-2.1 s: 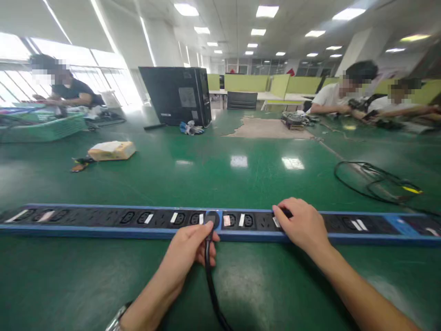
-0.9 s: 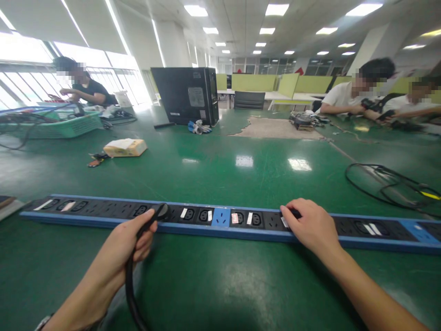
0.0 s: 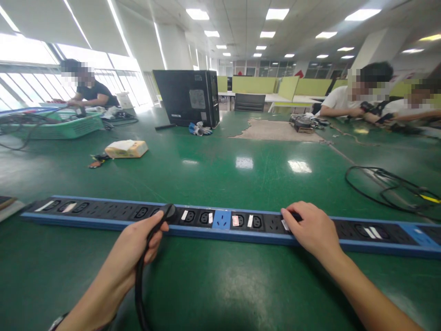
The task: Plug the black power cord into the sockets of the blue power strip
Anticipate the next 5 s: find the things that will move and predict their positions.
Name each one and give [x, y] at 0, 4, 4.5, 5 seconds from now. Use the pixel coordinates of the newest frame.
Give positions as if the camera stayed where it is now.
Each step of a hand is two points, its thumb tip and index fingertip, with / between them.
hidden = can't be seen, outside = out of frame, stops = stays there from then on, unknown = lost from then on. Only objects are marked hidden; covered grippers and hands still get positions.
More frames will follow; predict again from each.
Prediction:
black power cord with plug: [168, 213] hidden hidden [88, 209]

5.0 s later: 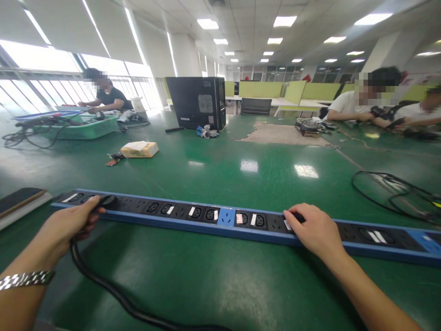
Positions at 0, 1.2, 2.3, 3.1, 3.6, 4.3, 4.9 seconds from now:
black power cord with plug: [107, 201] [176, 211] [177, 207] [227, 215] [227, 215] [223, 213] [226, 216]
left hand: [103, 200]/[104, 211] [173, 209]/[172, 228] [172, 205]/[171, 221] [231, 216]/[226, 239] [232, 216]/[217, 235] [226, 213]/[216, 235] [231, 217]/[223, 240]

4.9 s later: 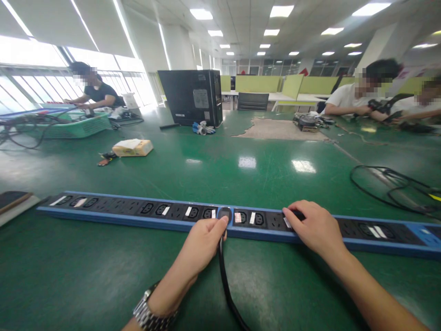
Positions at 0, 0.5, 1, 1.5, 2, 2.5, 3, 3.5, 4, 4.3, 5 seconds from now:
black power cord with plug: [225, 215] [224, 215] [224, 215] [248, 210] [286, 234] [290, 211] [278, 206] [274, 211] stops
left hand: [229, 216]/[222, 240] [228, 214]/[228, 238] [228, 215]/[227, 237] [249, 212]/[248, 238] [291, 227]/[284, 249] [252, 225]/[246, 195] [250, 222]/[243, 199] [248, 223]/[241, 200] [252, 225]/[242, 200] stops
right hand: [286, 209]/[288, 214] [286, 209]/[288, 214] [286, 209]/[289, 215] [286, 199]/[293, 213] [286, 220]/[286, 221] [289, 206]/[290, 211] [278, 200]/[276, 205] [274, 203]/[273, 205] [277, 202]/[277, 205] stops

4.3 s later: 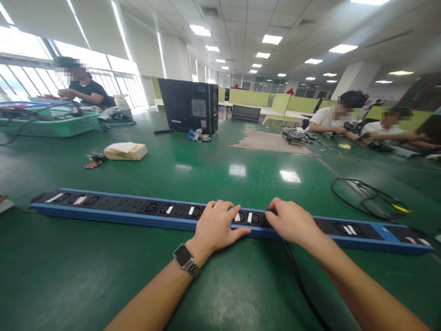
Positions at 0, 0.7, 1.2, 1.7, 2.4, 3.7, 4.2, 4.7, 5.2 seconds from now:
black power cord with plug: [269, 217] [270, 219] [269, 217] [292, 203] [336, 224] [331, 224] [364, 210] [378, 229] [373, 228]
right hand: [271, 211]/[272, 213] [272, 210]/[272, 214] [269, 213]/[271, 214] [290, 200]/[290, 199] [334, 217]/[332, 218] [331, 221]/[329, 221] [365, 210]/[360, 206] [382, 225]/[376, 222] [372, 227]/[367, 222]

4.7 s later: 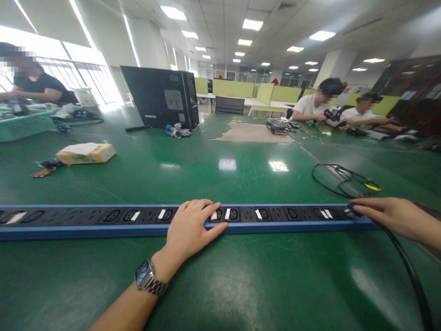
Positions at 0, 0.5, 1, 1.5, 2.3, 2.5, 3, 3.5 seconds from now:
black power cord with plug: [352, 211] [347, 211] [349, 212] [355, 211] [363, 210] [361, 210] [362, 211] [350, 205]

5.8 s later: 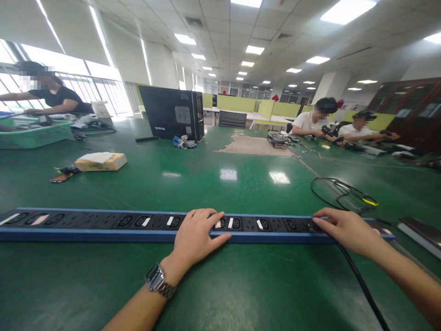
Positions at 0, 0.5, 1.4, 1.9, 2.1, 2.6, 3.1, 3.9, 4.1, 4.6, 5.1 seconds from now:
black power cord with plug: [316, 224] [306, 223] [265, 216] [251, 223] [251, 223] [250, 223] [251, 224] [254, 225] [254, 225] [260, 215] [198, 219]
left hand: [229, 234]/[224, 214] [229, 234]/[225, 215] [229, 235]/[225, 215] [229, 235]/[225, 215] [230, 236]/[224, 215] [230, 236]/[224, 215] [229, 236]/[225, 215] [263, 249]/[263, 264] [263, 233]/[270, 252] [269, 229]/[276, 240] [196, 222]/[202, 242]
right hand: [314, 219]/[313, 221] [305, 218]/[307, 220] [265, 209]/[266, 213] [252, 213]/[253, 216] [251, 213]/[252, 215] [249, 211]/[251, 215] [249, 217]/[251, 220] [259, 209]/[261, 216] [258, 209]/[261, 217] [262, 214]/[263, 220] [258, 211]/[261, 218]

